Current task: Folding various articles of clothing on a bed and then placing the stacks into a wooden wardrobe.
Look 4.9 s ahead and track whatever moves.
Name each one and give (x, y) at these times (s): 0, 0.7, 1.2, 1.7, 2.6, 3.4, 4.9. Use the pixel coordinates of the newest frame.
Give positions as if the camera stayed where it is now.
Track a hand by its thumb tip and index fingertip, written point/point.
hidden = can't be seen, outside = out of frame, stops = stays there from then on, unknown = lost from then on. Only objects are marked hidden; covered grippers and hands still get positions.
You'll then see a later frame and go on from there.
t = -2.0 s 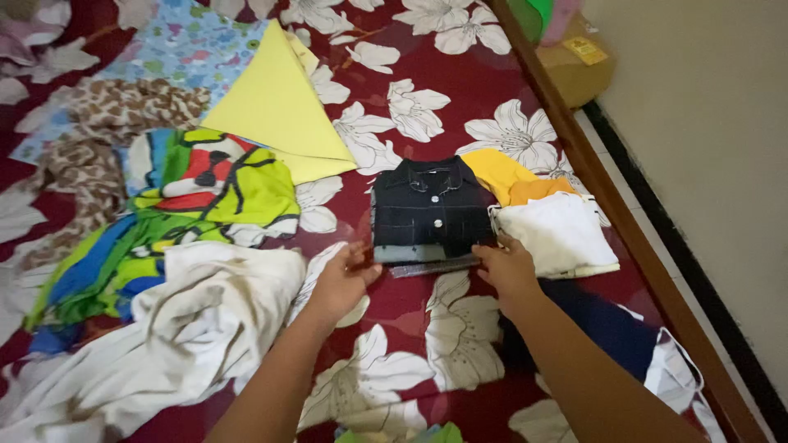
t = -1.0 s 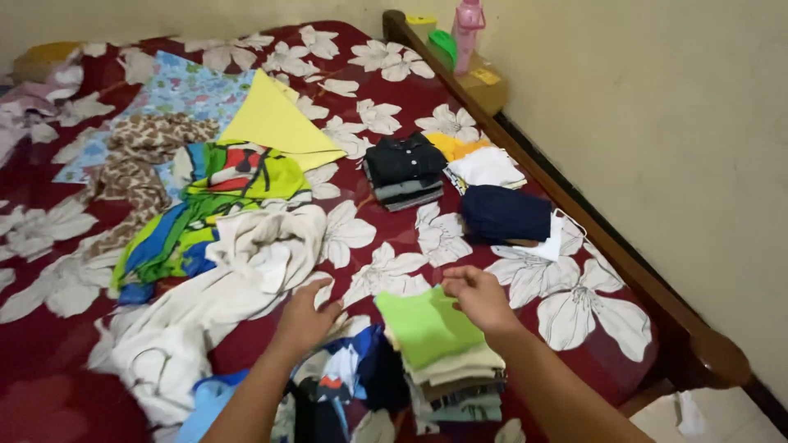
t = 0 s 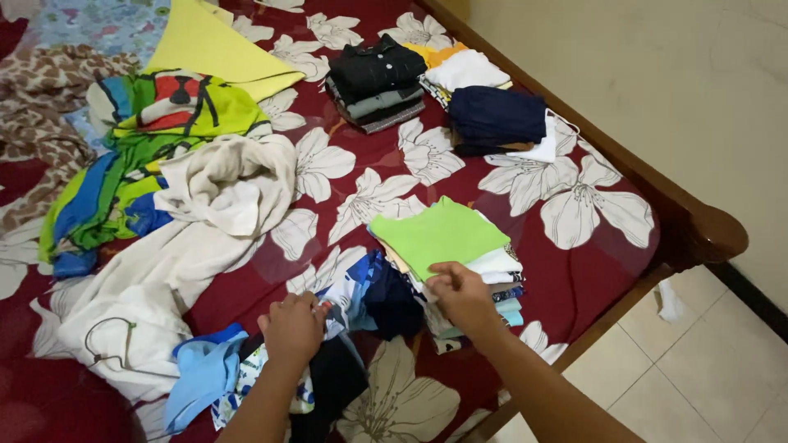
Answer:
stack of folded clothes with lime green top: (449, 256) (449, 256) (440, 250) (378, 151) (381, 139) stops
navy and light blue shark-print swimsuit: (363, 298) (385, 307) (388, 310) (344, 234) (345, 183) (472, 206) (508, 212)
left hand: (326, 312)/(314, 305) (382, 255)/(367, 272) (416, 254)/(403, 250) (355, 170)/(340, 167) (349, 84)/(361, 91) (475, 136)/(479, 130) (439, 146)/(442, 141)
right hand: (431, 283)/(430, 272) (505, 246)/(488, 269) (471, 251)/(460, 264) (412, 160)/(406, 169) (366, 131)/(363, 133) (529, 154)/(519, 155) (623, 180)/(619, 177)

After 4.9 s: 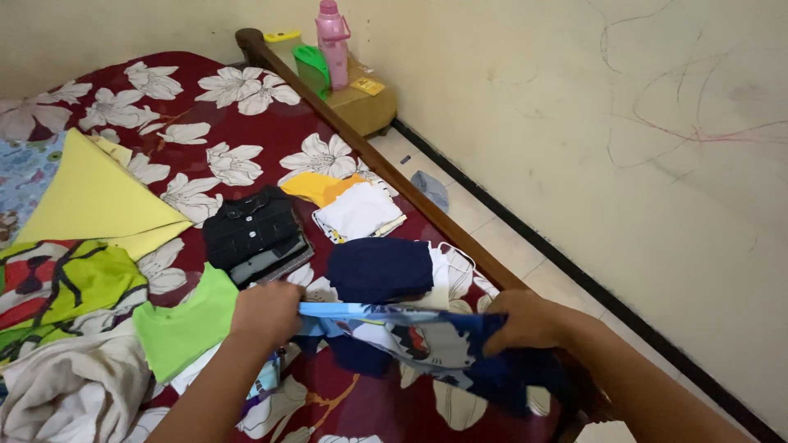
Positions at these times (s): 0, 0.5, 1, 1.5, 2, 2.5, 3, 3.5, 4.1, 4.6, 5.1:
navy and light blue shark-print swimsuit: (412, 345) (405, 332) (402, 330) (403, 378) (404, 376) (409, 363) (414, 363) (414, 372) (402, 366) (412, 380) (417, 371)
left hand: (296, 319)/(303, 308) (278, 292)/(273, 257) (286, 401)/(295, 354) outside/(278, 440) outside/(260, 440) (287, 375)/(270, 358) (316, 349)/(330, 316) (309, 341)/(316, 316) (295, 374)/(278, 339) (278, 369)/(299, 357) (269, 401)/(291, 397)
right hand: (490, 356)/(493, 340) (508, 320)/(507, 296) (528, 377)/(526, 348) (540, 439)/(534, 435) (558, 430)/(551, 422) (543, 383)/(548, 371) (491, 340)/(488, 320) (502, 334)/(503, 321) (475, 344)/(475, 321) (318, 380)/(327, 341) (343, 400)/(328, 395)

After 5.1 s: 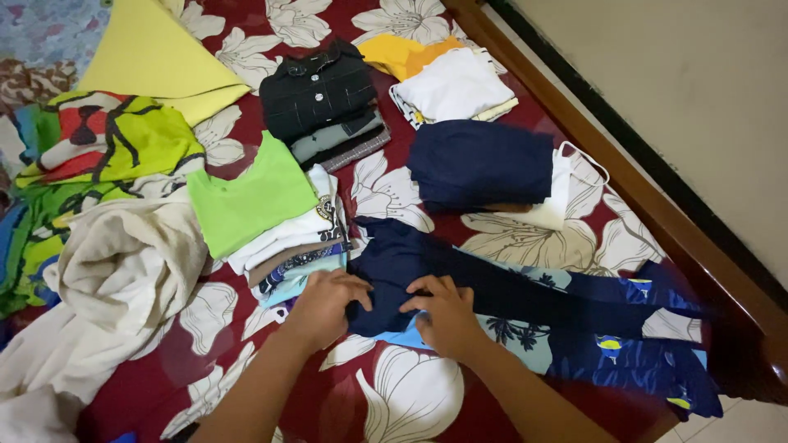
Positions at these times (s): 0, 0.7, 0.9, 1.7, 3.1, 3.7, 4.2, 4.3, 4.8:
left hand: (342, 310)/(366, 311) (352, 312)/(333, 308) (348, 313)/(331, 301) (395, 252)/(397, 228) (427, 315)/(423, 274) (364, 318)/(376, 280) (358, 313)/(373, 292) (350, 327)/(377, 291) (370, 312)/(379, 298)
right hand: (420, 323)/(405, 315) (453, 308)/(454, 295) (470, 318)/(477, 302) (693, 288)/(695, 273) (664, 293)/(658, 290) (497, 312)/(495, 296) (397, 336)/(400, 330) (408, 329)/(410, 323) (438, 292)/(432, 296)

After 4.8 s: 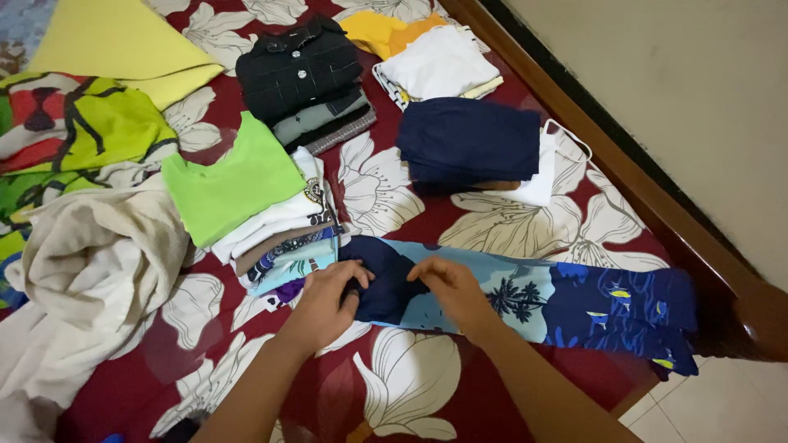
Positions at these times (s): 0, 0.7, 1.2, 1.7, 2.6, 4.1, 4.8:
navy and light blue shark-print swimsuit: (511, 298) (508, 296) (508, 300) (521, 304) (512, 293) (471, 290) (460, 290)
left hand: (353, 297)/(362, 282) (359, 266)/(354, 266) (364, 252)/(353, 249) (376, 277)/(364, 239) (516, 317)/(537, 291) (527, 310)/(515, 253) (483, 298)/(480, 272)
right hand: (422, 273)/(416, 278) (417, 280)/(413, 266) (417, 282)/(416, 256) (427, 292)/(433, 262) (605, 316)/(568, 320) (536, 271)/(526, 264) (549, 298)/(556, 295)

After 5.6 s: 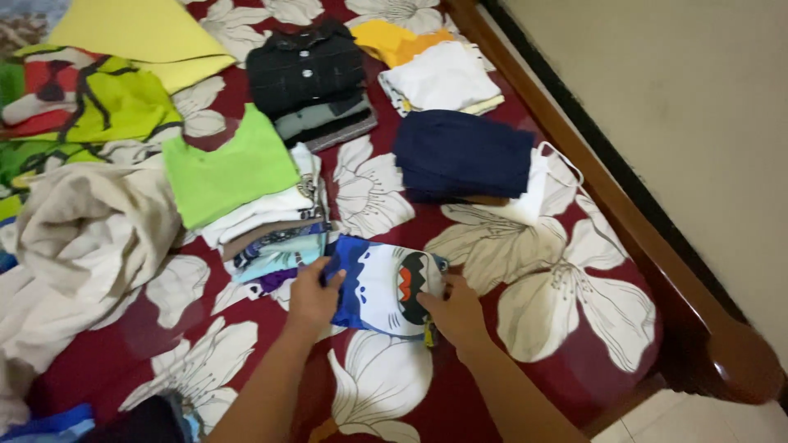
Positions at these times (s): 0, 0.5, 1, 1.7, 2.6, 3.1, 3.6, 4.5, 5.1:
navy and light blue shark-print swimsuit: (384, 288) (382, 277) (357, 237) (458, 179) (508, 148) (489, 145) stops
light blue briefs with dark blue waistband: (49, 426) (49, 426) (49, 426) (49, 426) (49, 426) (49, 426) (49, 426) (199, 376) (193, 359)
bundle of white patterned and black garments: (148, 422) (148, 422) (148, 422) (148, 422) (148, 422) (148, 422) outside (313, 356) (391, 289)
left hand: (343, 272)/(327, 259) (349, 250)/(379, 255) (292, 209)/(350, 192) (424, 155)/(418, 156) (372, 194)/(365, 175) (172, 401)/(149, 385) outside (303, 349)/(282, 332) (240, 365)/(232, 374)
right hand: (421, 297)/(442, 280) (386, 291)/(380, 274) (389, 256)/(417, 291) (496, 137)/(492, 133) (424, 167)/(420, 115) (247, 318)/(217, 299) outside/(228, 417) (363, 329)/(359, 283) (434, 266)/(441, 225)

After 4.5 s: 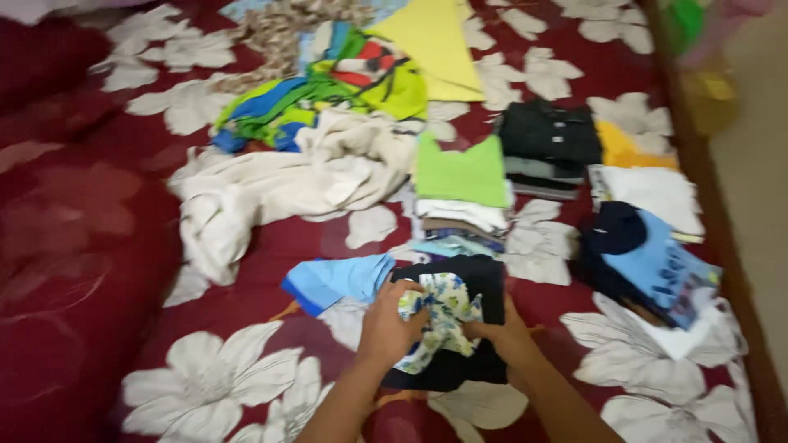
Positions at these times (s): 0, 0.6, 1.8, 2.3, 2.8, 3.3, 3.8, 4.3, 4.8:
light blue briefs with dark blue waistband: (339, 282) (320, 270) (469, 293) (544, 327) (542, 333) (550, 289) (486, 267) (429, 290) (395, 309)
bundle of white patterned and black garments: (443, 320) (503, 318) (652, 415) stops
left hand: (426, 313)/(418, 291) (353, 296)/(344, 298) (498, 254)/(493, 243) (528, 306)/(472, 258) (579, 314)/(552, 292) (517, 268)/(493, 268) (504, 246)/(506, 240) (424, 286)/(423, 266) (382, 336)/(379, 325)
right hand: (466, 333)/(477, 298) (541, 328)/(564, 301) (543, 303)/(526, 275) (609, 322)/(602, 258) (611, 338)/(595, 290) (639, 257)/(622, 252) (511, 267)/(506, 235) (453, 274)/(442, 256) (416, 334)/(417, 310)

